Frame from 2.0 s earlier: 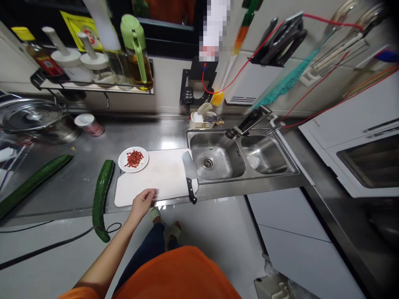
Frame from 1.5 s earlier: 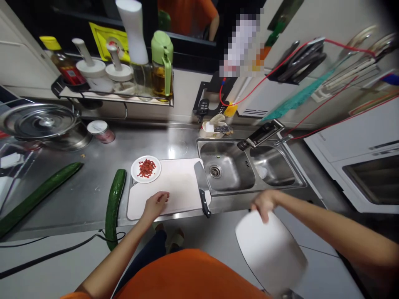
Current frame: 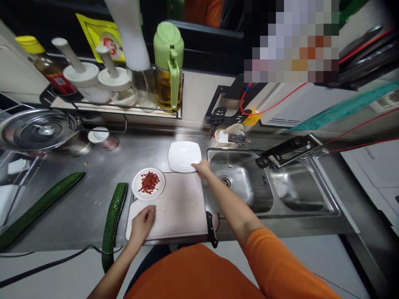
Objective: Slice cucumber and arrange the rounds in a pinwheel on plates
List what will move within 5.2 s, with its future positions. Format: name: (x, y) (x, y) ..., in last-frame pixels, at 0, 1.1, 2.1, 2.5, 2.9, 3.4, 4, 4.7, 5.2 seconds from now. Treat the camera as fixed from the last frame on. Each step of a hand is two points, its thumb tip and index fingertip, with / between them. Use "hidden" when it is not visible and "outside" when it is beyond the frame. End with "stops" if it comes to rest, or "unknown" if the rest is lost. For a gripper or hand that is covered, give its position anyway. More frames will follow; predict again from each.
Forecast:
curved cucumber with a cut end: (111, 227) (109, 221) (151, 232) (149, 230) (154, 229) (158, 222) stops
black-handled kitchen knife: (209, 211) (209, 202) (208, 202) (201, 208) (201, 208) (196, 202) (199, 212) (199, 212) (196, 205)
left hand: (154, 209)/(155, 207) (119, 204)/(104, 200) (173, 224)/(176, 206) (171, 217)/(172, 202) (185, 212)/(186, 200) (186, 206)/(188, 198) stops
right hand: (191, 165)/(197, 163) (205, 210)/(210, 206) (209, 216)/(210, 206) (208, 219)/(204, 212) (208, 218)/(203, 211) (206, 216)/(199, 212) (215, 230)/(205, 223) (213, 227)/(205, 223) (209, 220)/(201, 216)

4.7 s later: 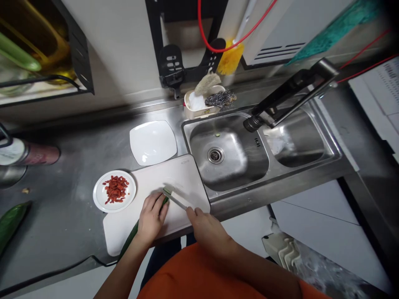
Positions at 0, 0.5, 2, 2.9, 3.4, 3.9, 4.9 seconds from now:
black-handled kitchen knife: (183, 206) (177, 200) (179, 204) (172, 192) (180, 205) (179, 203) (172, 193)
right hand: (200, 220)/(191, 217) (194, 213)/(186, 210) (198, 219)/(189, 216) (184, 203)/(177, 202) (199, 220)/(189, 216) (196, 218)/(188, 215) (185, 205)/(177, 203)

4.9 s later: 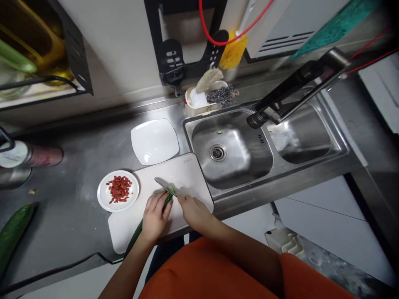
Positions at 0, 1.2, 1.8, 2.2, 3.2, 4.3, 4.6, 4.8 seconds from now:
black-handled kitchen knife: (175, 192) (182, 203) (178, 198) (175, 193) (182, 204) (175, 193) (180, 191) (180, 201)
right hand: (188, 204)/(180, 202) (198, 217)/(191, 214) (194, 211)/(185, 207) (189, 205)/(181, 203) (200, 218)/(192, 216) (189, 205)/(181, 202) (193, 205)/(185, 199) (198, 214)/(189, 209)

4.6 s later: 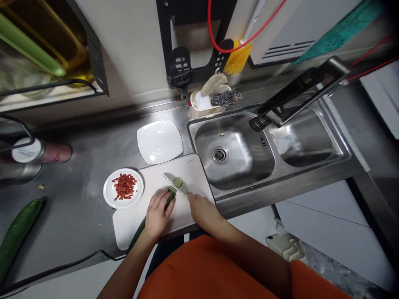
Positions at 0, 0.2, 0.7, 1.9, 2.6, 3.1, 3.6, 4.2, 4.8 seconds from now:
black-handled kitchen knife: (183, 190) (183, 200) (185, 202) (178, 193) (184, 203) (184, 203) (180, 197) (178, 191) (184, 203)
right hand: (196, 204)/(188, 198) (201, 213)/(192, 208) (203, 217)/(194, 214) (191, 205)/(184, 202) (202, 217)/(193, 213) (200, 215)/(192, 213) (193, 209)/(186, 205) (192, 203)/(185, 199) (200, 215)/(192, 213)

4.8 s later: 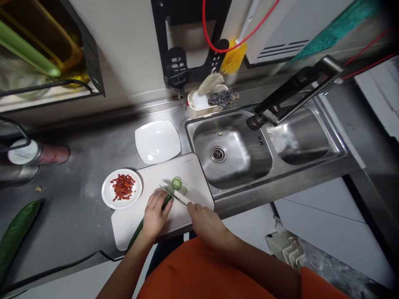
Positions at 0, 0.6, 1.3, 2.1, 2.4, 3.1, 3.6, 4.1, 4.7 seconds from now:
curved cucumber with a cut end: (144, 221) (144, 220) (144, 219) (143, 221) (144, 220) (143, 219) (143, 220) (142, 233) (102, 241)
black-handled kitchen knife: (183, 203) (180, 199) (178, 191) (182, 202) (181, 201) (177, 195) (175, 191) (180, 191) (183, 195)
left hand: (170, 200)/(170, 194) (170, 199)/(170, 194) (169, 199)/(170, 192) (169, 201)/(170, 194) (169, 200)/(169, 195) (169, 199)/(170, 193) (169, 200)/(170, 192) (153, 221)/(147, 205) (100, 215)/(80, 215)
right hand: (198, 214)/(191, 212) (193, 208)/(187, 207) (190, 202)/(184, 198) (198, 215)/(190, 212) (196, 213)/(189, 212) (190, 206)/(183, 202) (187, 202)/(180, 199) (189, 199)/(186, 197) (192, 202)/(189, 200)

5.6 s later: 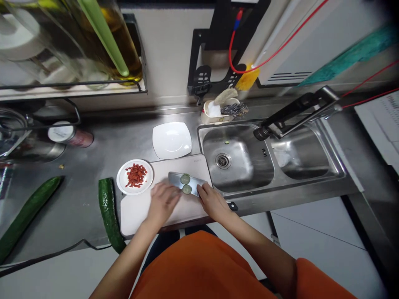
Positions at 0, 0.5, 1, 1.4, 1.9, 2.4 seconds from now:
black-handled kitchen knife: (196, 188) (201, 188) (209, 205) (210, 201) (192, 202) (190, 201)
thin cucumber slice: hidden hidden hidden (178, 182) (166, 187) (165, 187)
left hand: (175, 194)/(175, 188) (190, 186)/(191, 183) (182, 182)/(179, 178) (181, 183)/(180, 184) (164, 189)/(164, 186) (165, 192)/(166, 182)
right hand: (202, 195)/(198, 189) (209, 196)/(201, 188) (219, 216)/(211, 207) (222, 213)/(214, 206) (201, 209)/(197, 209) (198, 208)/(195, 209)

